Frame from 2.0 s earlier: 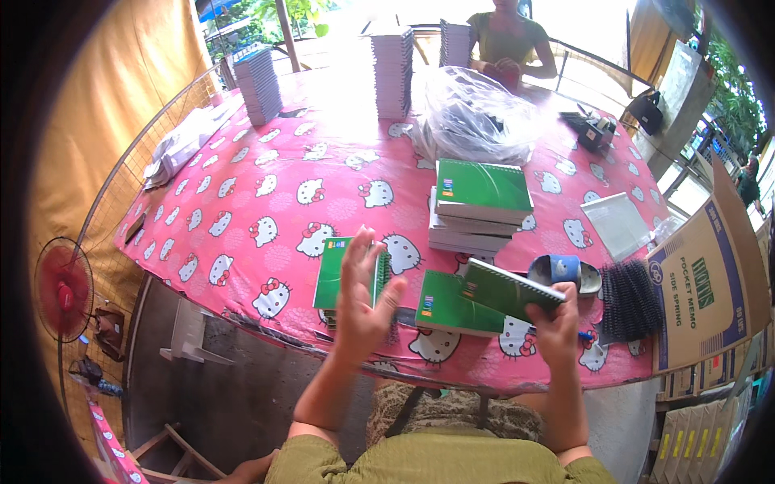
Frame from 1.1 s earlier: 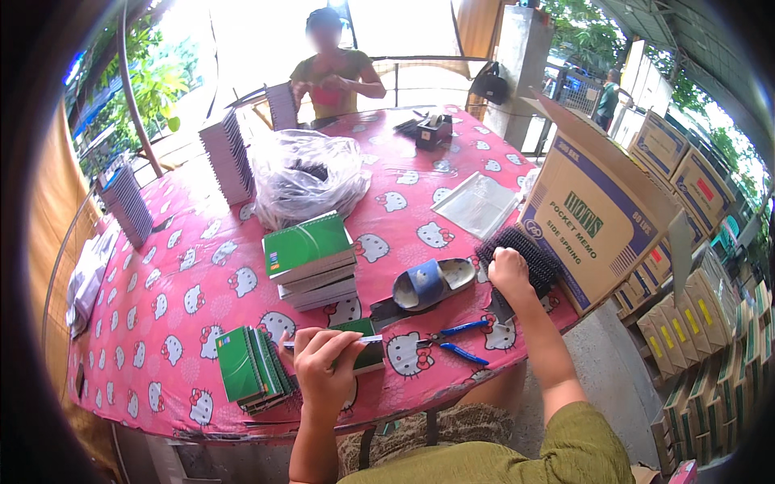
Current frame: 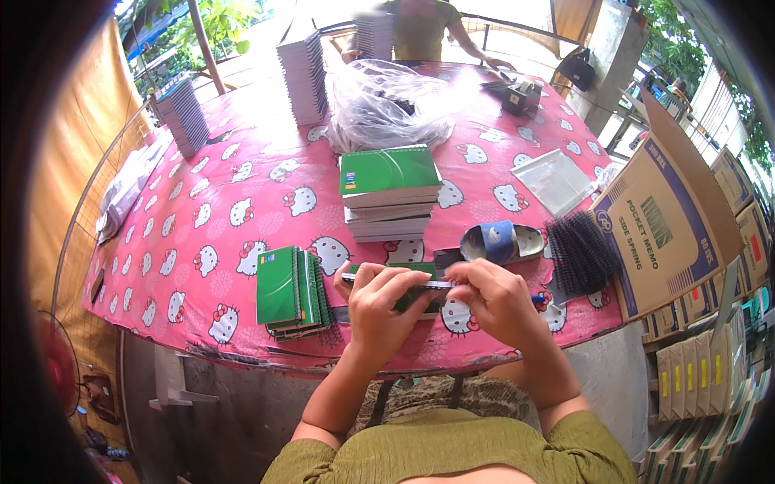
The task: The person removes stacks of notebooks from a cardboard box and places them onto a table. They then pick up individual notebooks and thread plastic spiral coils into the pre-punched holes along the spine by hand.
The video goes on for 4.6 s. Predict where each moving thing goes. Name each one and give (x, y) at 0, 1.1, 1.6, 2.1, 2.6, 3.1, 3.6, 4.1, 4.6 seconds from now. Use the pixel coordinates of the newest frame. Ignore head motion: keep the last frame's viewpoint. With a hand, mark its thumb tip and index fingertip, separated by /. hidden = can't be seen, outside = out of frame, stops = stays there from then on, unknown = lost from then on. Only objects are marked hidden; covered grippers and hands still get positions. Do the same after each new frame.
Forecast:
green spiral notebook: (397, 288) (434, 306) (429, 291) (427, 291) (428, 284) (367, 248) (403, 288) (402, 290) (286, 286)
blue slide sandal: (501, 242) (485, 257) (507, 248) (484, 251) (439, 236) (490, 234) stops
blue-handled pliers: (536, 300) (536, 300) (536, 300) (536, 300) (536, 300) (499, 303) (447, 339) (439, 344) (500, 305)
black plastic spiral coil: (446, 286) (453, 307) (456, 294) (438, 289) (428, 274) (388, 249) (425, 286) (422, 291) (268, 285)
left hand: (432, 293)/(423, 279) (456, 312)/(435, 282) (426, 293)/(411, 264) (411, 288)/(389, 259) (393, 281)/(388, 262) (408, 311)/(397, 307) (420, 328)/(414, 317) (414, 329)/(410, 323) (244, 300)/(241, 308)
right hand: (451, 287)/(456, 279) (482, 266)/(490, 253) (476, 261)/(478, 242) (459, 250)/(465, 227) (463, 246)/(463, 222) (507, 312)/(520, 281) (451, 359)/(457, 323) (452, 358)/(446, 343) (503, 314)/(516, 289)

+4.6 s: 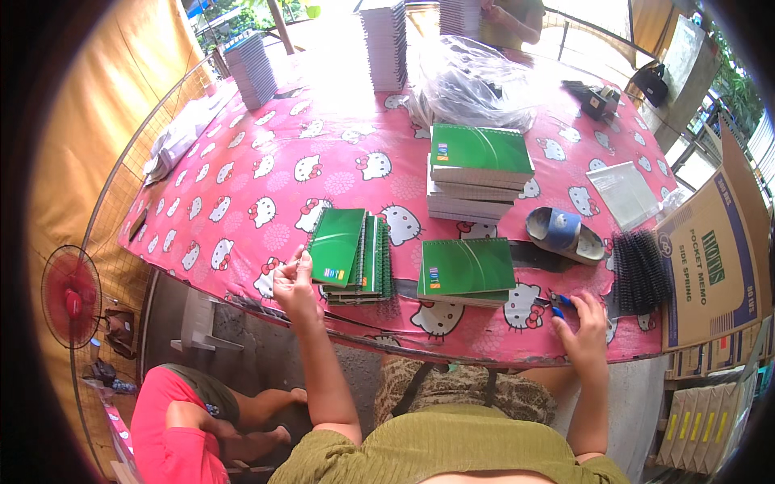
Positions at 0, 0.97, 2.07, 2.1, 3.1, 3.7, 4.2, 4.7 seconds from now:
green spiral notebook: (467, 266) (482, 258) (491, 259) (490, 260) (479, 275) (485, 268) (486, 273) (492, 274)
blue slide sandal: (564, 235) (564, 235) (564, 235) (564, 235) (566, 232) (610, 258) (583, 236) (535, 228)
black plastic spiral coil: hidden hidden (551, 272) (551, 271) (532, 291) (530, 282) (514, 263) (515, 260)
left hand: (299, 255)/(295, 264) (492, 277)/(490, 244) (506, 270)/(497, 258) (506, 270)/(497, 257) (501, 288)/(494, 273) (516, 283)/(503, 258) (494, 264)/(476, 227) (479, 256)/(473, 227)
right hand: (559, 316)/(576, 293) (493, 282)/(503, 271) (533, 279)/(538, 260) (533, 278)/(538, 260) (585, 241)/(593, 224) (563, 272)/(565, 248) (545, 244)/(547, 228) (530, 241)/(527, 217)

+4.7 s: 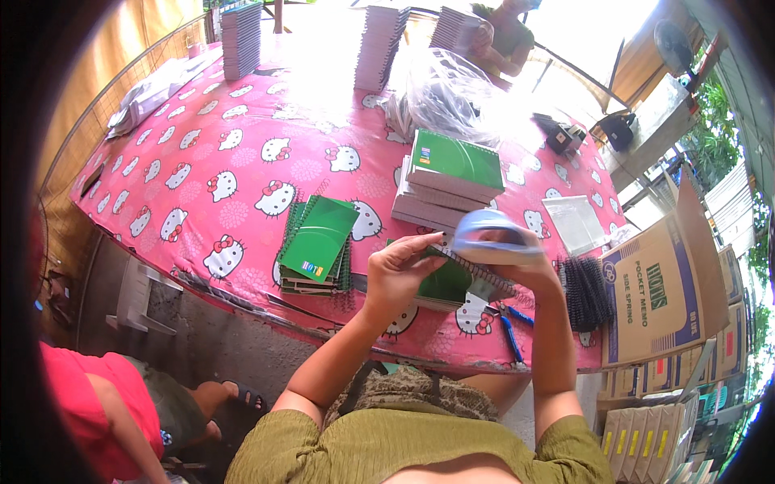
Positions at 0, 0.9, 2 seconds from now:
green spiral notebook: (466, 273) (445, 271) (447, 273)
blue slide sandal: (496, 240) (518, 252) (518, 252)
blue-handled pliers: (509, 323) (516, 320) (492, 338)
black plastic spiral coil: (475, 267) (469, 286) (462, 279)
left hand: (441, 260)/(438, 231) (438, 316)/(448, 312) (433, 295)/(423, 292)
right hand: (488, 252)/(487, 230) (503, 338)/(519, 314) (486, 353)/(484, 331)

